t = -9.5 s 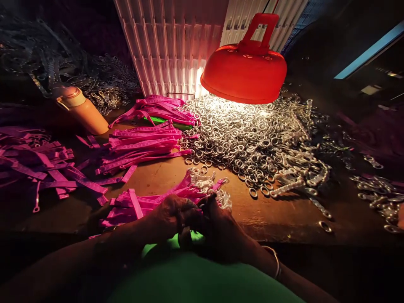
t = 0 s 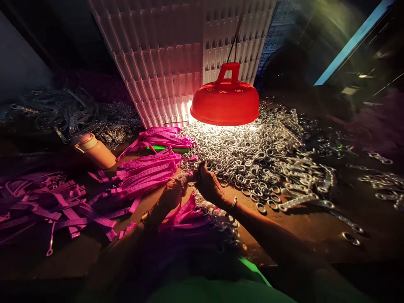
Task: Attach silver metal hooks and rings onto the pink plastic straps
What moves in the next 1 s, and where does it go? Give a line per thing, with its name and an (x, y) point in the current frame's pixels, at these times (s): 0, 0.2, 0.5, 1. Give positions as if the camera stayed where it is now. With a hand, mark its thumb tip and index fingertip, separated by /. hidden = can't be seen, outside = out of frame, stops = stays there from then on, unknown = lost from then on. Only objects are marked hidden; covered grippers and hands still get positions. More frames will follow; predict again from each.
pink plastic strap: hidden (185, 180) (184, 181) (193, 235)
silver metal ring: (202, 166) (195, 174) (193, 174) (206, 219)
right hand: (196, 178)/(195, 174) (195, 182)/(194, 180) (192, 175)/(195, 179) (208, 240)/(206, 231)

